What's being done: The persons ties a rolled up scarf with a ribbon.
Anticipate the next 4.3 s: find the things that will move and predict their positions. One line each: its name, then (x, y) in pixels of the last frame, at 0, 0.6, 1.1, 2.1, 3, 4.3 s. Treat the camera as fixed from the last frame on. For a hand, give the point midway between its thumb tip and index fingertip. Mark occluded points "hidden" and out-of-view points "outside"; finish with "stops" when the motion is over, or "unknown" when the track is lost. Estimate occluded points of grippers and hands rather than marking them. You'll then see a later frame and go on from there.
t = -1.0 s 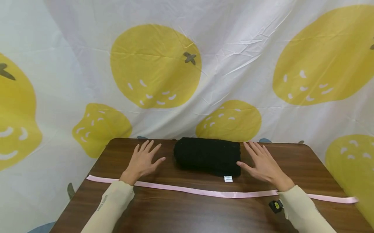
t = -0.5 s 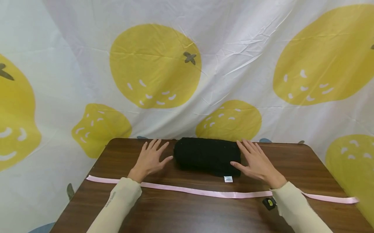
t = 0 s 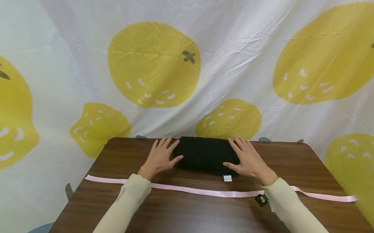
left hand: (183, 147) (195, 146) (201, 149) (199, 151) (199, 148) (197, 149)
right hand: (227, 149) (216, 151) (215, 157) (218, 156) (218, 151) (216, 153)

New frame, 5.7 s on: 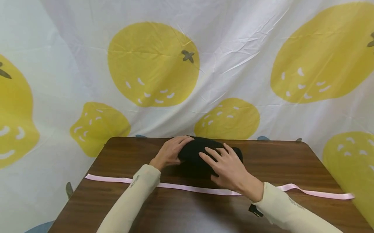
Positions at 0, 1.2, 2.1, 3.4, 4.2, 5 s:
black rolled-up scarf: (207, 151) (212, 163) (213, 178) (209, 183) stops
left hand: (191, 147) (199, 151) (205, 159) (203, 161) stops
right hand: (206, 162) (197, 171) (198, 182) (189, 201) stops

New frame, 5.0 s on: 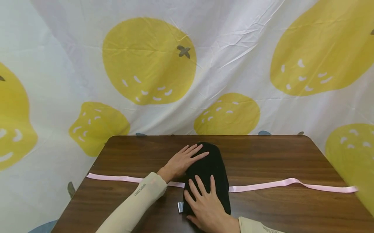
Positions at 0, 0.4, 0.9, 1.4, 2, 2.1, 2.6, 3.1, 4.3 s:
right hand: (188, 199) (188, 199) (185, 197) (192, 178) (214, 163) (218, 161) (230, 165) (229, 179) (229, 185)

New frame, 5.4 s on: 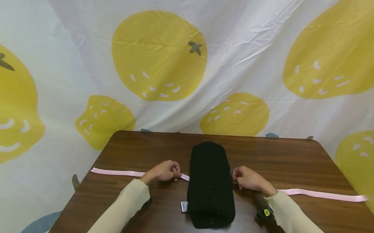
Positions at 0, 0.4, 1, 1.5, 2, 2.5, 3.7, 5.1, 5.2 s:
pink ribbon: (186, 177) (186, 178) (186, 178) (186, 178) (185, 177) (186, 175) (188, 170) (195, 165) (196, 165)
left hand: (182, 172) (181, 172) (181, 172) (178, 172) (176, 170) (178, 167) (186, 159) (202, 156) (203, 157)
right hand: (235, 177) (235, 176) (237, 180) (240, 180) (241, 176) (241, 172) (239, 172) (226, 163) (225, 162)

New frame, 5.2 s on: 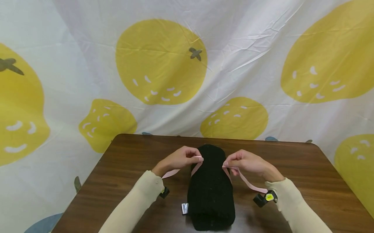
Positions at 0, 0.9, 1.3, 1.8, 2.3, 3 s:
pink ribbon: (196, 168) (202, 170) (206, 169) (210, 165) (211, 163) (212, 162)
left hand: (203, 159) (210, 162) (211, 163) (210, 162) (212, 161) (211, 159)
right hand: (225, 165) (215, 160) (213, 159) (211, 160) (209, 162) (210, 163)

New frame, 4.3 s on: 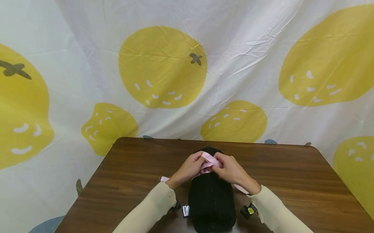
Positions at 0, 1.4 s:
left hand: (210, 156) (202, 148)

